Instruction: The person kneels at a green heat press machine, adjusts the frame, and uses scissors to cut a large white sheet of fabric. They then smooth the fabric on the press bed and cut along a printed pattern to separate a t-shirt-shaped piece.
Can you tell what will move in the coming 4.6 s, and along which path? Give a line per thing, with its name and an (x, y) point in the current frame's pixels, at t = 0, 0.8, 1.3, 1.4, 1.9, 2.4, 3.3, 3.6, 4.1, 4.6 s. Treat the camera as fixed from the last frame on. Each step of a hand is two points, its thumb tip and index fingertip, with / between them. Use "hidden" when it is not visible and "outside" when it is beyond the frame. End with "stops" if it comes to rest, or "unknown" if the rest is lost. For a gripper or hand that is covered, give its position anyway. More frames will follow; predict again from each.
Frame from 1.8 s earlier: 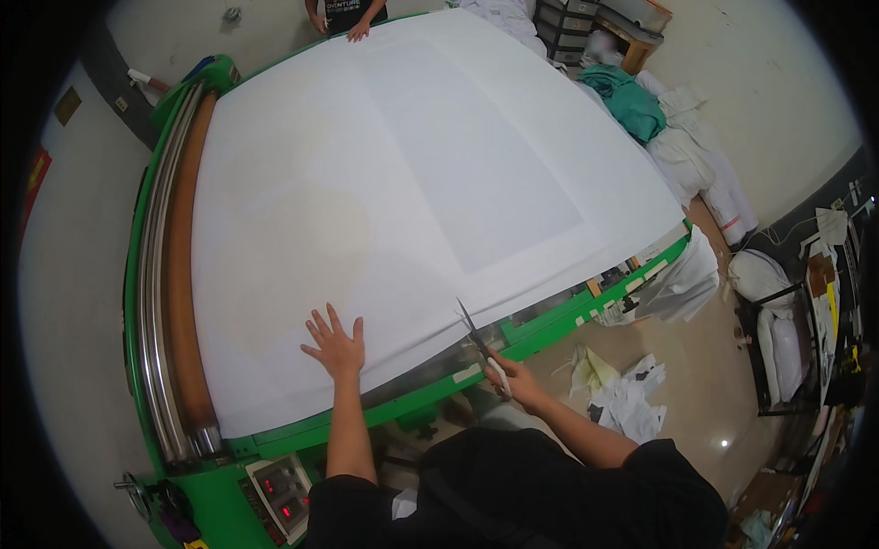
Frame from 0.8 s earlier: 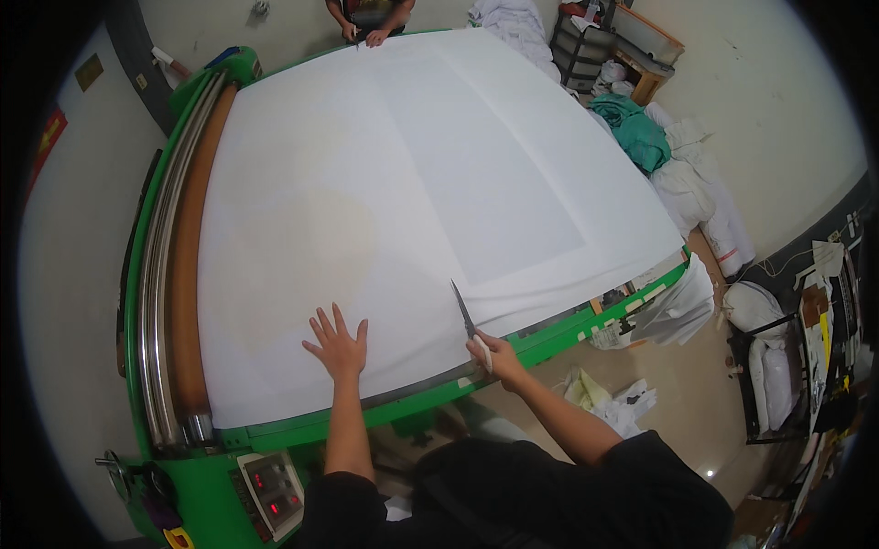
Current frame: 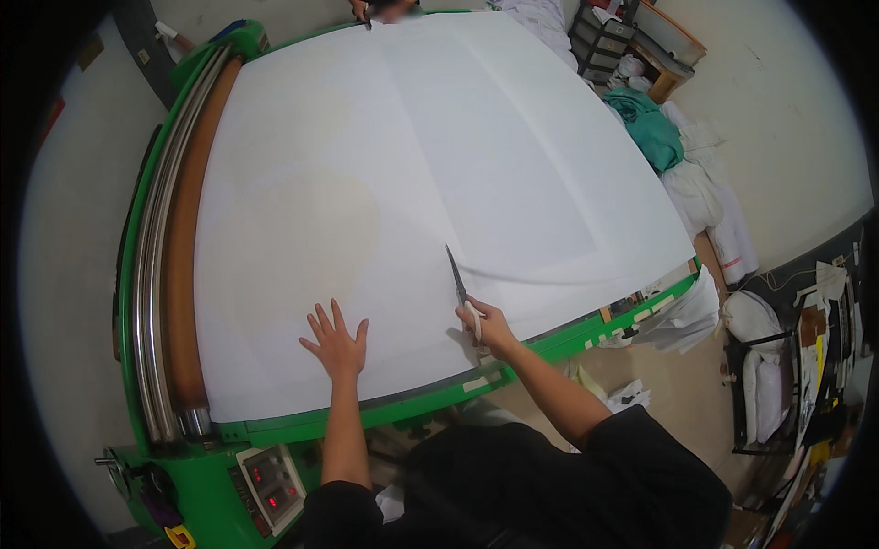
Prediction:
white-handled scissors: (464, 296) (442, 241) (432, 212) (428, 203) (420, 180) (408, 150) (397, 113) (393, 100) (394, 100) (513, 223)
right hand: (456, 307)/(461, 299) (433, 247)/(440, 245) (421, 210)/(428, 215) (417, 200)/(422, 208) (408, 171)/(411, 184) (395, 140)/(401, 156) (382, 104)/(391, 119) (379, 94)/(389, 109) (378, 95)/(387, 106) (508, 248)/(521, 216)

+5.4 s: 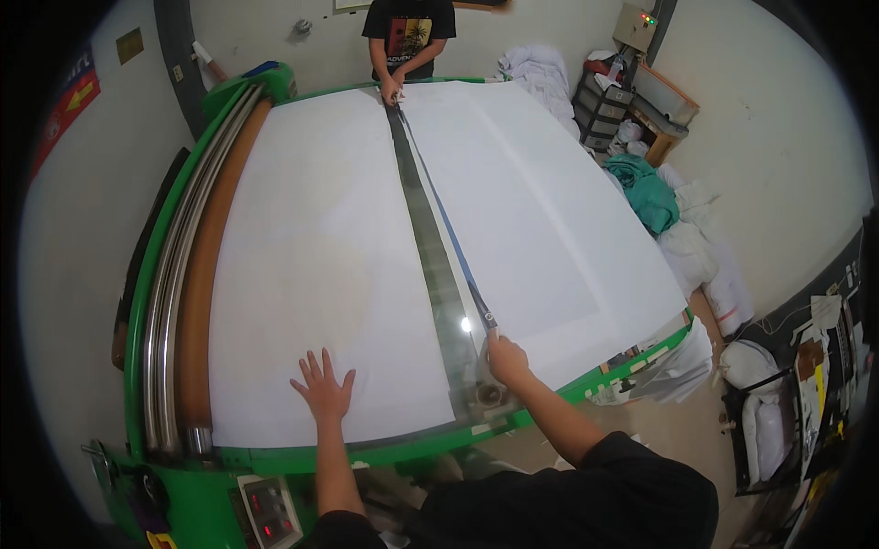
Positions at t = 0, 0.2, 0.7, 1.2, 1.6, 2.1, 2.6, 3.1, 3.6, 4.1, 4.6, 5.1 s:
white-handled scissors: (489, 323) (491, 318) (499, 305) (499, 305) (499, 305) hidden hidden hidden hidden hidden hidden hidden
large white fabric sheet: (323, 261) (323, 261) (323, 261) (312, 289) (319, 283) (323, 290) (329, 294) (326, 293) (303, 291) (301, 297) (302, 298) (308, 305)
left hand: (352, 374)/(321, 353) (353, 367)/(322, 348) (402, 381)/(372, 359) (434, 402)/(410, 372) (335, 342)/(295, 325) (324, 338)/(281, 336) unknown
right hand: (494, 352)/(495, 333) (493, 351)/(495, 330) (431, 329)/(432, 306) (303, 252)/(310, 225) (320, 247)/(327, 221) (319, 228)/(326, 203) stops

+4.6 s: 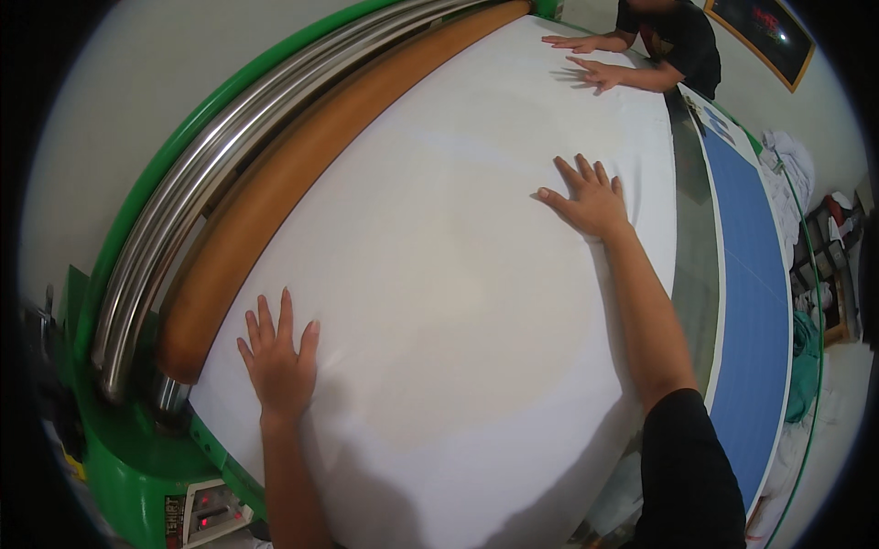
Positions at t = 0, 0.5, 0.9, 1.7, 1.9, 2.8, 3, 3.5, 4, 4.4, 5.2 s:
large white fabric sheet: (453, 261) (437, 279) (438, 284) (434, 291) (418, 294) (440, 282) (428, 290) (430, 289) (432, 289) (435, 284) (442, 284)
left hand: (313, 330)/(284, 296) (312, 334)/(273, 298) (315, 338)/(267, 288) (338, 401)/(280, 305) (342, 400)/(274, 318) (302, 300)/(288, 261) (295, 346)/(266, 302) (263, 449)/(216, 395) (311, 297)/(280, 261) (317, 331)/(281, 291) (335, 369)/(275, 298)

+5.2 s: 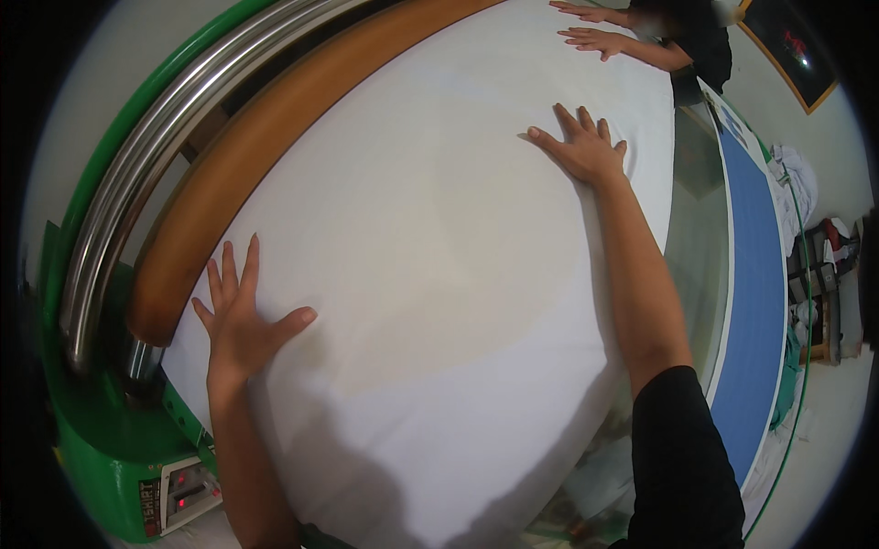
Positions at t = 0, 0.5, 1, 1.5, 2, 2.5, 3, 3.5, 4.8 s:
large white fabric sheet: (433, 233) (426, 238) (402, 263) (387, 285) (402, 264) (407, 236) (409, 239) (410, 236) (396, 263)

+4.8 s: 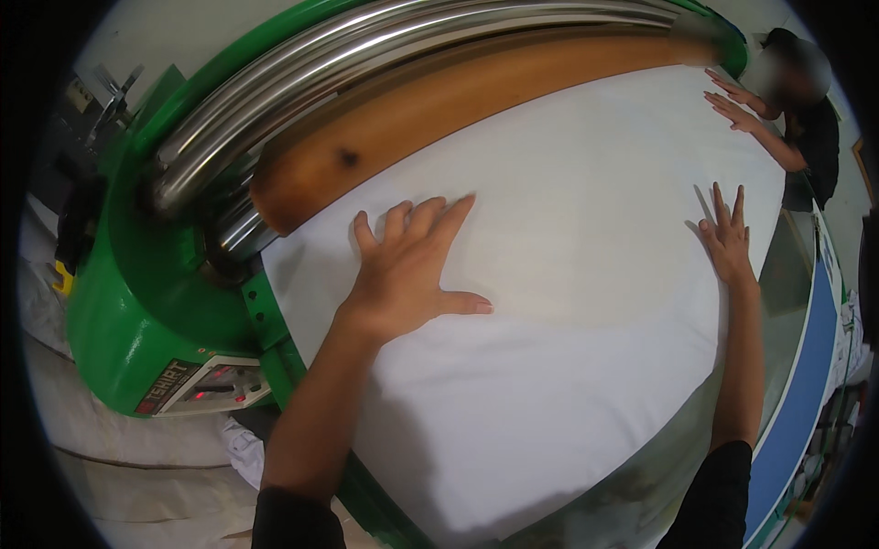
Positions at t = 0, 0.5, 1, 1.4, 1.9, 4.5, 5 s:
large white fabric sheet: (549, 261) (550, 260) (555, 253) (551, 250) (556, 240) (515, 253) (518, 251)
right hand: (697, 222)/(714, 185) (682, 235)/(694, 193) (679, 239)/(693, 196) (679, 228)/(683, 205) unknown

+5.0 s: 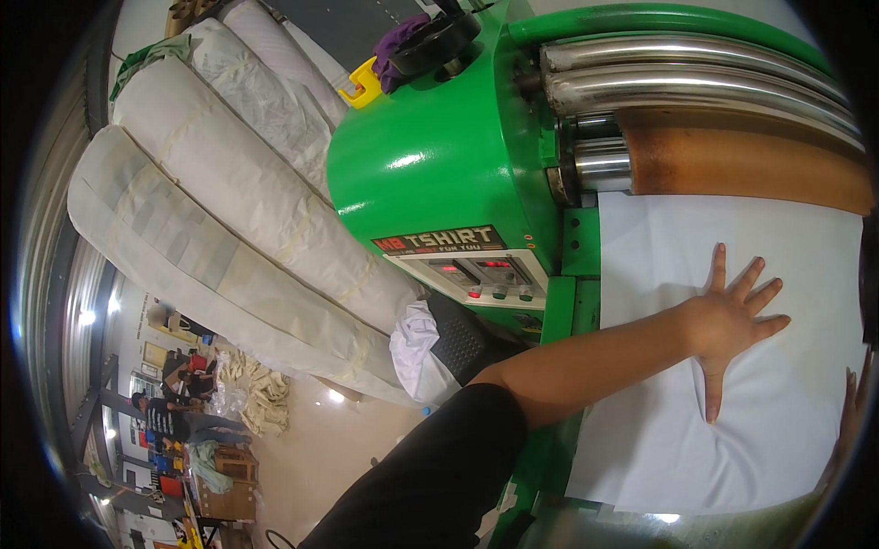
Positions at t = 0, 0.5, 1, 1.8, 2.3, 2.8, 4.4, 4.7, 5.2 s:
large white fabric sheet: (776, 336) (779, 344) (799, 328) (804, 329) (802, 322) (788, 315) hidden (798, 313) hidden
left hand: (695, 417)/(781, 317) (733, 399)/(789, 305) (699, 400)/(770, 310) (700, 389)/(760, 307) (716, 387)/(764, 303) unknown

